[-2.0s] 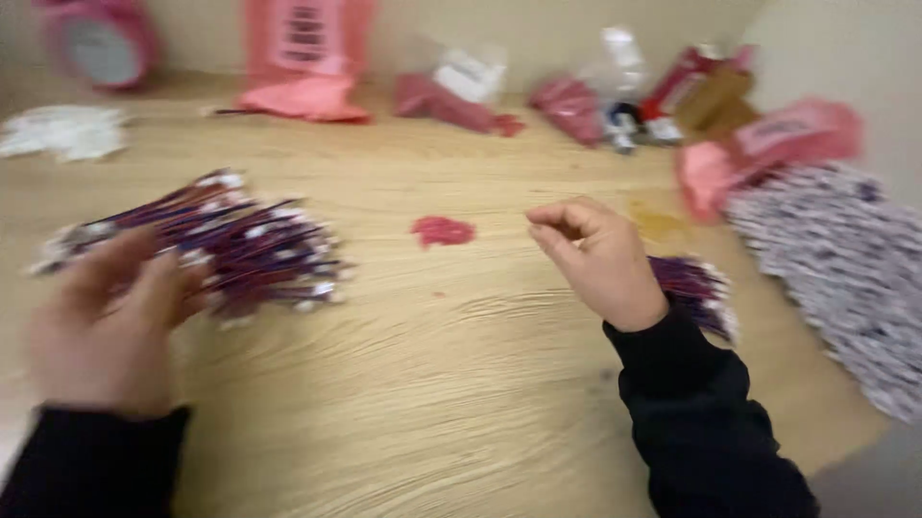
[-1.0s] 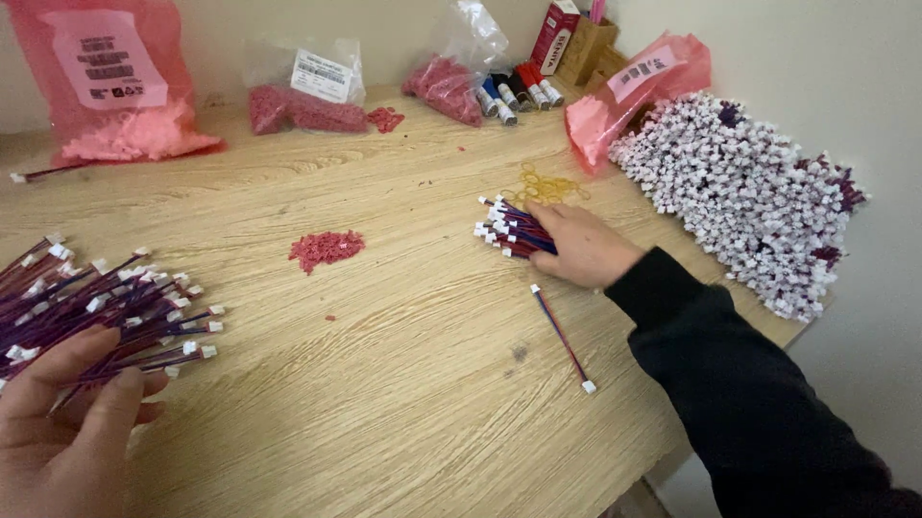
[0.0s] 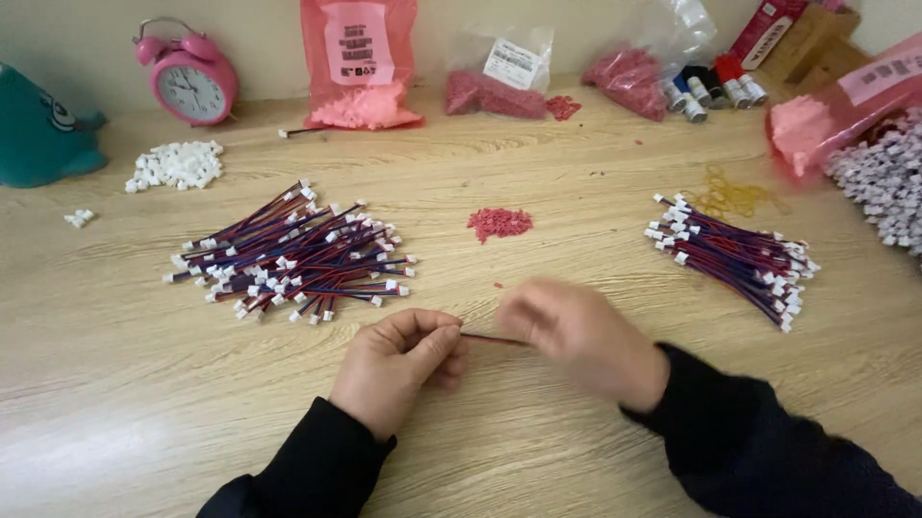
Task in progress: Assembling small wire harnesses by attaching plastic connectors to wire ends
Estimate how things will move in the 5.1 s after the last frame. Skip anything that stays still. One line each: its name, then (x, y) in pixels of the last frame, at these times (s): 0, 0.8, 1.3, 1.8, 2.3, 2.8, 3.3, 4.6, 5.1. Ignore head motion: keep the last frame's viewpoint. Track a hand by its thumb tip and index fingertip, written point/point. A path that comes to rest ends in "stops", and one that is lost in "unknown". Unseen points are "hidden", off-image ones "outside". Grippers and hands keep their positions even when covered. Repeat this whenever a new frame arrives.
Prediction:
red and blue wire with white connectors: (493, 340) (494, 288) (465, 284) (492, 287) (484, 293) (484, 297) hidden hidden hidden
bundle of red and blue wires with white connectors: (732, 259) (732, 259) (732, 259) (732, 259) (732, 259) (732, 259) (718, 232) (548, 395) (548, 395)
tiny red plastic clip: hidden (507, 251) (466, 281) (462, 286) (459, 290) (461, 295) hidden hidden hidden
left hand: (454, 331)/(456, 333) (448, 291)/(449, 281) (445, 284)/(437, 267) (453, 289)/(440, 270) (452, 289)/(441, 269) (455, 300)/(448, 281) (284, 292)/(280, 278) (476, 326)/(480, 316) (472, 322)/(492, 319)
right hand: (505, 317)/(505, 325) (511, 250)/(512, 247) (475, 291)/(465, 276) (462, 291)/(456, 282) (460, 293)/(455, 290) (465, 303)/(458, 298) (672, 270)/(696, 198) (520, 320)/(532, 322) (534, 340)/(546, 340)

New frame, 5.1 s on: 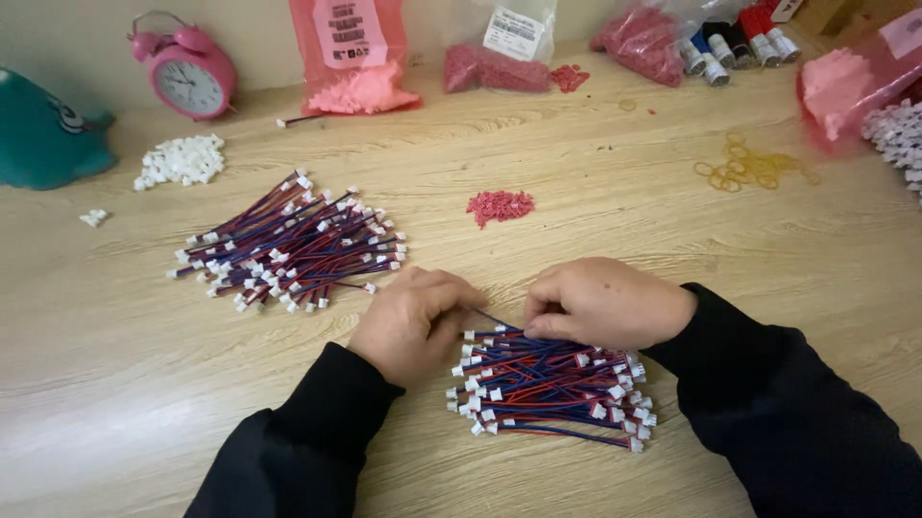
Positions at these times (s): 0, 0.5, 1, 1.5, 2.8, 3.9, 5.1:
red and blue wire with white connectors: (514, 328) (505, 291) (509, 272) (516, 275) (482, 259) stops
left hand: (466, 313)/(487, 310) (464, 301)/(477, 286) (461, 274)/(468, 260) (465, 275)/(476, 264) (462, 262)/(462, 247) (460, 258)/(453, 233) (456, 256)/(449, 224)
right hand: (527, 331)/(542, 330) (528, 281)/(531, 293) (519, 216)/(508, 215) (539, 228)/(530, 224) (484, 253)/(473, 241) (464, 258)/(464, 248) (471, 263)/(459, 251)

